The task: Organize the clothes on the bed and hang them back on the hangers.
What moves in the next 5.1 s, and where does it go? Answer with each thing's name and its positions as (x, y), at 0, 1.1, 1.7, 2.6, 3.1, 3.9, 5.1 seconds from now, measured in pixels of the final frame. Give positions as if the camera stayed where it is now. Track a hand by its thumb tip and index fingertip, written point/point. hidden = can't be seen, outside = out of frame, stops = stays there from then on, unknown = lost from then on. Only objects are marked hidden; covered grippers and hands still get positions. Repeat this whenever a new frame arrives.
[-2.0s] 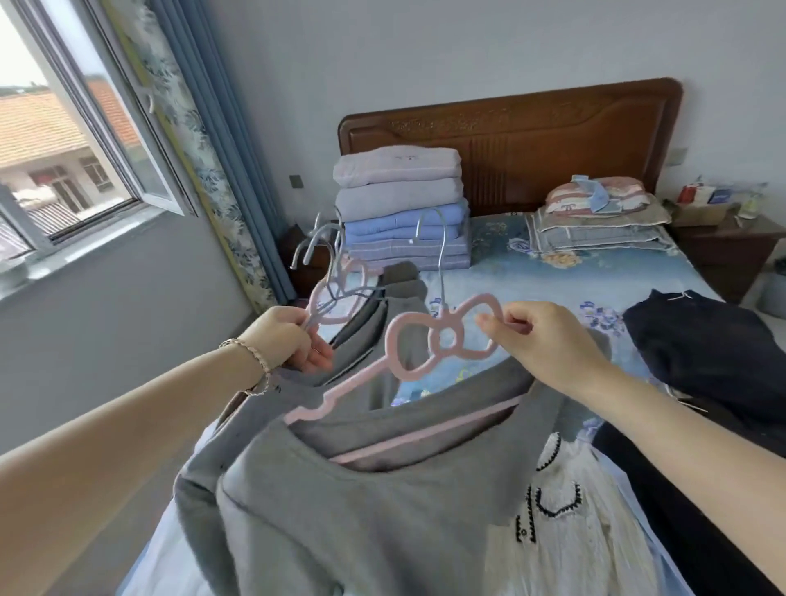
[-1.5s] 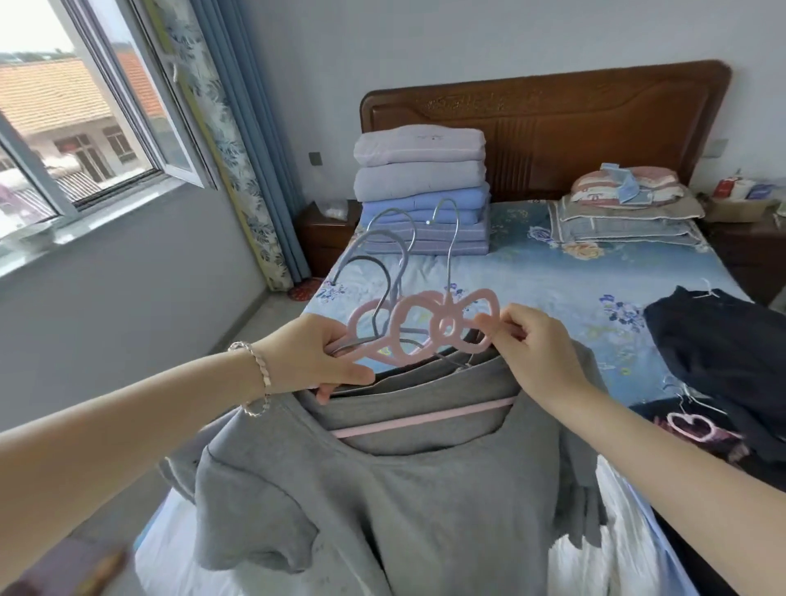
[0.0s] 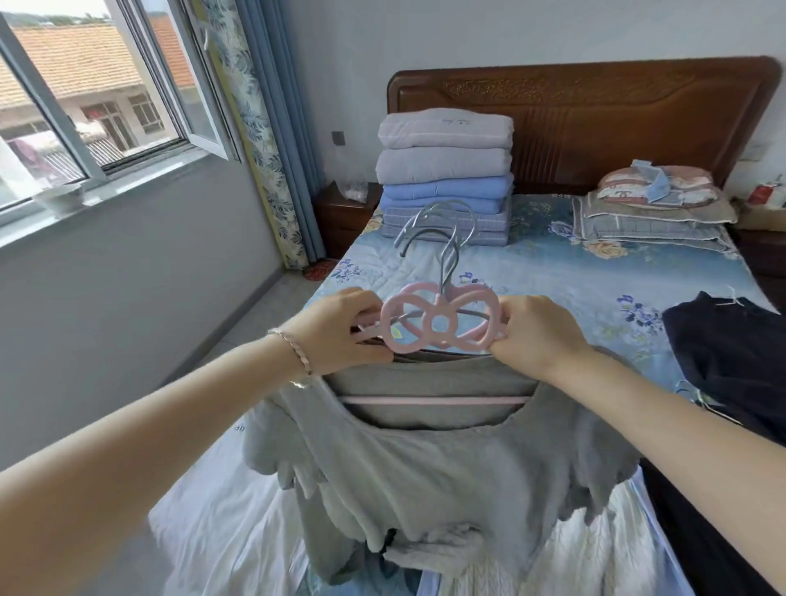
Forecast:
gray T-shirt on pink bow hanger: (442, 479) (371, 499) (390, 446) (397, 452) stops
bunch of gray tops on hangers: (332, 541) (153, 492) (311, 435) hidden hidden hidden hidden
black top with red plaid collar: (718, 516) (718, 516) (718, 516) (718, 516) (718, 516) (718, 516) outside
left hand: (396, 353)/(378, 321) (256, 333)/(220, 334) (350, 355)/(341, 347) (423, 395)/(426, 401) (596, 435)/(596, 443) (683, 456)/(688, 457) outside/(770, 460)
right hand: (478, 322)/(476, 320) (402, 350)/(409, 347) (432, 363)/(440, 366) (463, 431)/(462, 434) (675, 501)/(678, 508) outside/(785, 490) outside

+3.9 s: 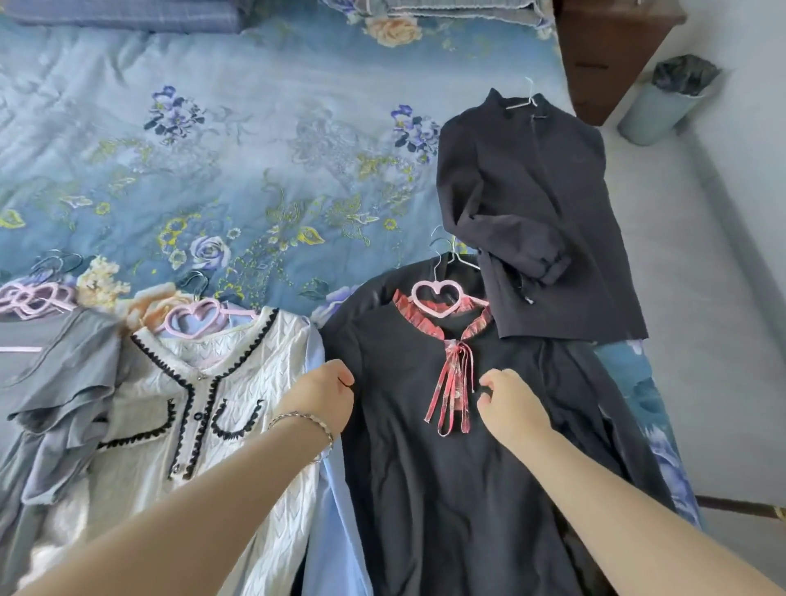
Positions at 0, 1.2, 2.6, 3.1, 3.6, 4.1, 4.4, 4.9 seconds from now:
white knit cardigan with black trim: (190, 455) (190, 455) (231, 462) (224, 481) (194, 518) outside outside outside
black top with red plaid collar: (461, 467) (516, 480) (404, 455) (418, 485) (441, 533) outside hidden hidden
left hand: (332, 382)/(351, 376) (463, 365)/(440, 367) (217, 341)/(205, 313) (194, 338)/(175, 348) (114, 323)/(27, 270) unknown
right hand: (487, 387)/(482, 376) (569, 344)/(600, 356) (375, 332)/(386, 362) unknown

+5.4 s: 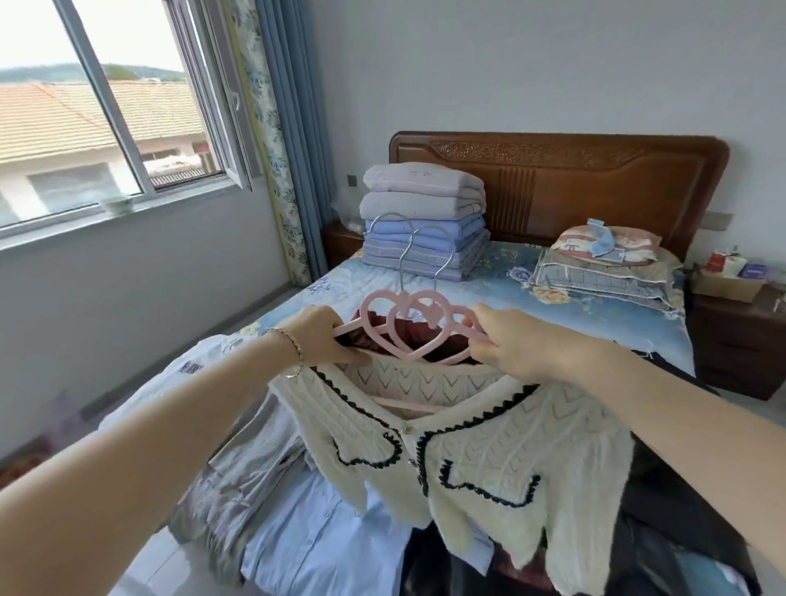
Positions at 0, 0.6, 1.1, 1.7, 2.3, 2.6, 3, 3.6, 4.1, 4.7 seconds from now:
white knit cardigan with black trim: (448, 461) (336, 516) (359, 522) (330, 487) stops
black top with red plaid collar: (411, 334) (367, 371) (385, 398) (391, 418) stops
black leather jacket: (651, 516) (651, 516) (651, 516) (651, 516) (533, 577) (537, 559) (566, 545) (648, 525) (692, 505) (677, 523)
left hand: (366, 355)/(333, 351) (332, 374)/(316, 355) (351, 382)/(352, 382) (435, 429)/(443, 430) (528, 447)/(514, 430) (529, 439)/(519, 440) (544, 436)/(532, 442) (607, 382)/(584, 373) (704, 358)/(653, 356) (650, 386)/(635, 387)
right hand: (463, 343)/(476, 342) (397, 386)/(393, 366) (414, 394)/(410, 382) (485, 472)/(479, 472) (574, 506)/(563, 505) (591, 488)/(587, 473) (629, 452)/(648, 436) outside outside (785, 420)/outside

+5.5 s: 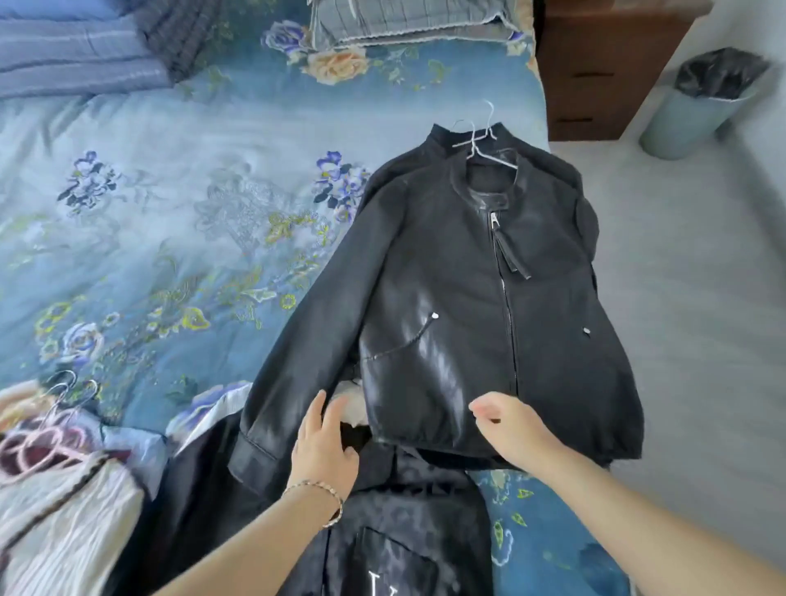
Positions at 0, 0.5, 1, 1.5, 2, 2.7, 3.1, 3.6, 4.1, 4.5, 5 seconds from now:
white knit cardigan with black trim: (55, 535) (55, 535) (55, 535) (55, 535) (55, 535) (55, 535) (55, 535) (55, 535) (55, 535) (55, 535) outside
black top with red plaid collar: (43, 454) (43, 454) (43, 454) (43, 454) (43, 454) (43, 454) (43, 454) (43, 454) (43, 454) (43, 454) (72, 456)
black satin shirt with V monogram: (393, 541) (393, 541) (393, 541) (393, 541) (393, 541) outside outside outside outside (248, 589) (276, 532)
light blue shirt: (129, 449) (129, 449) (129, 449) (129, 449) (129, 449) (129, 449) (129, 449) (129, 449) (129, 449) (129, 449) (168, 429)
left hand: (342, 442)/(345, 397) (226, 532)/(244, 492) (227, 502)/(248, 463) (220, 378)/(208, 348) (239, 437)/(192, 403) (239, 514)/(249, 500) outside unknown
right hand: (483, 415)/(465, 409) (359, 476)/(352, 440) (354, 441)/(375, 413) (338, 408)/(364, 360) (312, 435)/(328, 429) (310, 529)/(319, 558) unknown

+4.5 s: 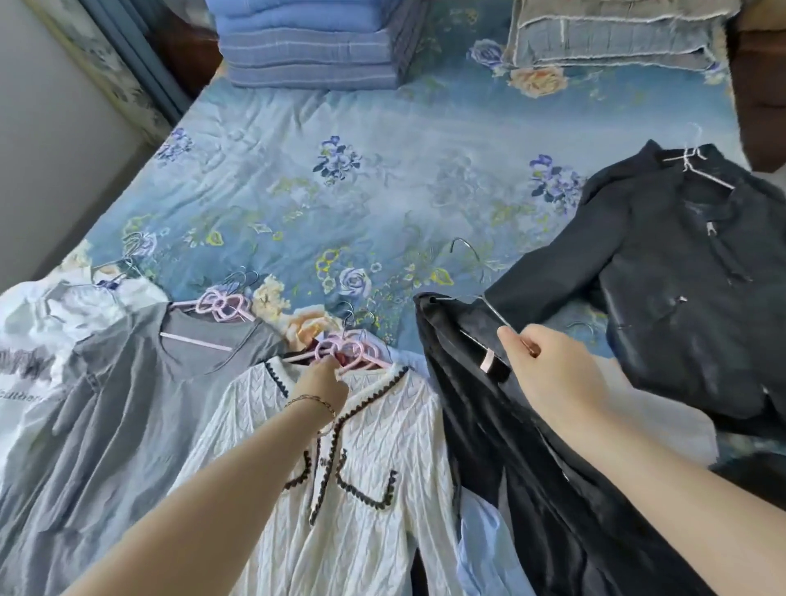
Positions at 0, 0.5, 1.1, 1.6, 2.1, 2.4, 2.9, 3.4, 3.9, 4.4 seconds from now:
white knit cardigan with black trim: (325, 485) (336, 458) (316, 487) outside hidden hidden hidden outside (495, 530) (485, 524)
black top with red plaid collar: (344, 360) (355, 367) (342, 402) outside hidden hidden hidden outside (601, 456) (587, 452)
black satin shirt with V monogram: (540, 479) (506, 456) (523, 447) (728, 508) hidden outside (542, 591) (528, 541) (538, 421) (524, 430)
light blue shirt: (485, 541) (402, 366) (405, 398) (510, 516) hidden hidden outside (371, 506) (446, 398) (430, 403)
white collared shirt: (657, 412) (657, 412) (657, 412) (657, 412) (657, 412) (657, 412) (657, 412) (657, 412) (657, 412) (642, 463)
left hand: (334, 380)/(336, 359) (331, 346)/(322, 333) (299, 410)/(303, 372) outside unknown
right hand: (510, 323)/(539, 367) (444, 340)/(466, 362) (525, 339)/(551, 386) outside unknown

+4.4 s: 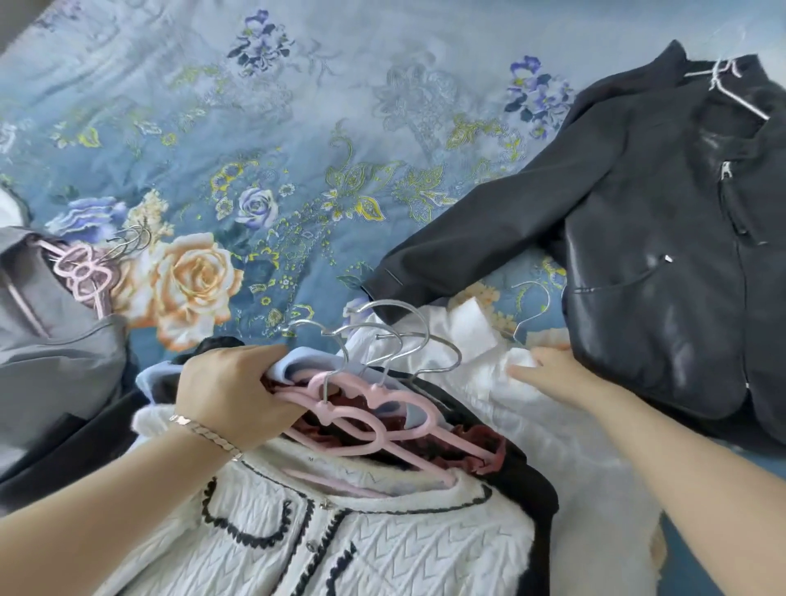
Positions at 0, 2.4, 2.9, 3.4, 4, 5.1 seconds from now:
white collared shirt: (577, 455) outside outside outside outside (314, 422)

